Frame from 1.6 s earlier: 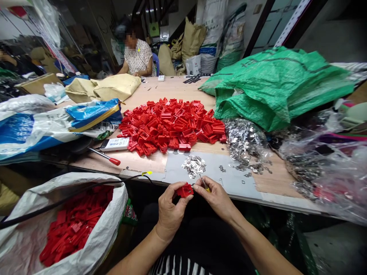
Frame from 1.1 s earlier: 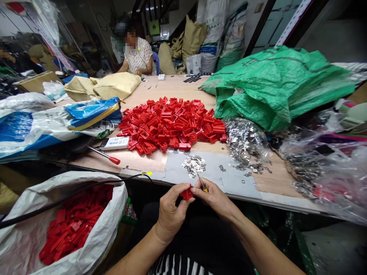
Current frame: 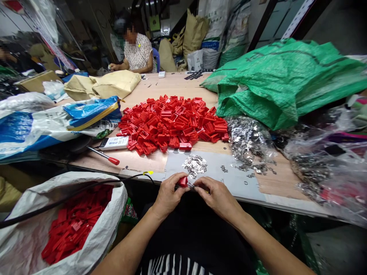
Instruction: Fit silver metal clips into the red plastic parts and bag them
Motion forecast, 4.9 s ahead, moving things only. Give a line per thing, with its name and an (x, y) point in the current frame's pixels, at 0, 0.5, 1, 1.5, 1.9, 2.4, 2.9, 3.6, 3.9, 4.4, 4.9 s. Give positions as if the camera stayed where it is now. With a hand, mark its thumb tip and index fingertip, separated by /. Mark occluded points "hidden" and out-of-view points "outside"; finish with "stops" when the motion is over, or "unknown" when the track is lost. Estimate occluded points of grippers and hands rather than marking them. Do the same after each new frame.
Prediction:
red plastic part: (183, 182) (183, 182) (184, 182) (180, 184) (183, 189) (184, 194) (80, 198) hidden hidden hidden hidden
red plastic part: (186, 146) (186, 146) (186, 146) (186, 146) (186, 146) (186, 146) (186, 146) (187, 146) (183, 182) (189, 197) (189, 196)
small yellow-handled screwdriver: (194, 186) (193, 187) (193, 188) (194, 189) (193, 189) (194, 190) (197, 186) (201, 182) (202, 180) (218, 175) (232, 171)
left hand: (187, 187)/(189, 175) (188, 187)/(189, 176) (189, 187)/(190, 176) (186, 186)/(183, 178) (178, 182)/(180, 184) (180, 186)/(180, 192) (77, 196)/(72, 192) (151, 211)/(152, 209) (183, 194)/(173, 170) (193, 202)/(189, 190) (194, 201)/(188, 188)
right hand: (197, 188)/(194, 188) (196, 188)/(193, 190) (196, 187)/(189, 188) (198, 189)/(191, 180) (191, 193)/(183, 183) (195, 189)/(185, 189) (202, 163)/(197, 162) (193, 145)/(191, 144) (191, 178)/(192, 182) (233, 174)/(231, 171) (230, 171)/(228, 172)

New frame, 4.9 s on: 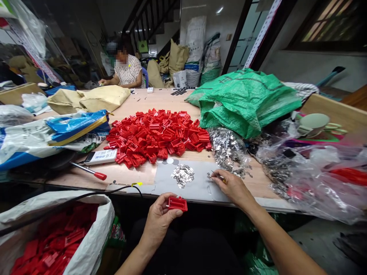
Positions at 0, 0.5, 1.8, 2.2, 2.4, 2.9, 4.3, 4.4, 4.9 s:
red plastic part: (178, 204) (177, 202) (179, 201) (181, 203) (182, 207) (183, 213) (172, 209) stops
small yellow-handled screwdriver: (216, 176) (192, 196) (196, 194) (196, 195) (195, 197) (194, 204) hidden hidden (190, 192)
small metal spring clip: (210, 178) (185, 197) (183, 196) hidden hidden hidden hidden hidden hidden
flat silver metal clip: hidden hidden hidden hidden hidden hidden (184, 183) (187, 183) (181, 197)
left hand: (182, 209)/(177, 197) (181, 206)/(180, 195) (185, 205)/(183, 196) (185, 206)/(185, 198) (185, 208)/(188, 199) (189, 217)/(190, 206) (178, 212)/(173, 203) (178, 212)/(173, 203) (180, 210)/(177, 202)
right hand: (214, 177)/(212, 178) (189, 197)/(188, 200) (186, 197)/(189, 196) (186, 199)/(189, 198) (185, 202)/(191, 200) (190, 210)/(187, 204) (187, 184)/(185, 185) (189, 182)/(188, 183) (181, 193)/(184, 199)

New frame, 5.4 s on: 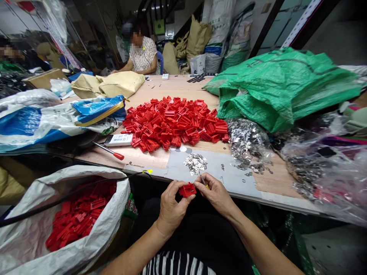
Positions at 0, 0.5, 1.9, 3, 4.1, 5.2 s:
red plastic part: (188, 190) (189, 190) (182, 178) (184, 180) (181, 180) (184, 180)
small yellow-handled screwdriver: (204, 183) (205, 183) (196, 180) (192, 184) (192, 184) hidden
left hand: (193, 195)/(190, 186) (193, 194)/(191, 186) (185, 182)/(188, 171) (187, 185)/(192, 172) (186, 184)/(187, 174) (188, 184)/(191, 172)
right hand: (195, 181)/(197, 185) (196, 183)/(197, 182) (197, 182)/(196, 180) (196, 184)/(191, 184) (196, 186)/(192, 187) (194, 183)/(189, 184)

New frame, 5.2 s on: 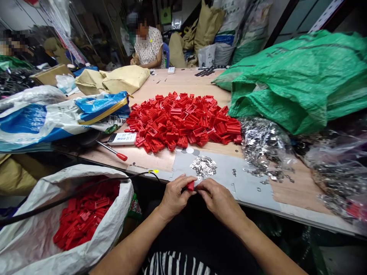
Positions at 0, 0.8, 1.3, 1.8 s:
red plastic part: (190, 186) (185, 194) (189, 198) (192, 201)
left hand: (195, 190)/(199, 178) (192, 196)/(189, 190) (184, 189)/(190, 190) (188, 194)/(190, 196)
right hand: (202, 190)/(196, 190) (204, 200)/(197, 192) (199, 205)/(189, 192) (202, 198)/(193, 199)

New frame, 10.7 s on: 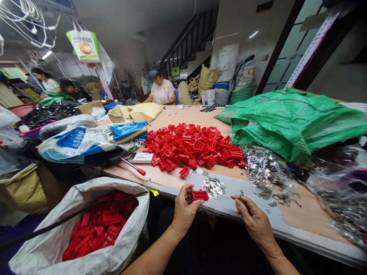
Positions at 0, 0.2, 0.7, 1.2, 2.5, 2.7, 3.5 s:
red plastic part: (200, 196) (199, 202) (209, 217) (203, 215) (210, 225) (213, 227) (216, 239)
small yellow-handled screwdriver: (239, 199) (239, 200) hidden hidden (227, 223) (231, 221) (231, 234)
small metal spring clip: hidden hidden hidden (242, 193) (214, 216) (219, 218) hidden
left hand: (202, 200)/(194, 187) (203, 207)/(196, 197) (210, 220)/(204, 210) (204, 217)/(200, 203) (214, 232)/(211, 218) (217, 234)/(214, 220) (222, 248)/(224, 234)
right hand: (235, 200)/(232, 197) (238, 200)/(233, 196) (258, 201)/(255, 201) (244, 192)/(242, 193) (226, 224)/(217, 223) (228, 223)/(223, 220) (222, 237)/(220, 228)

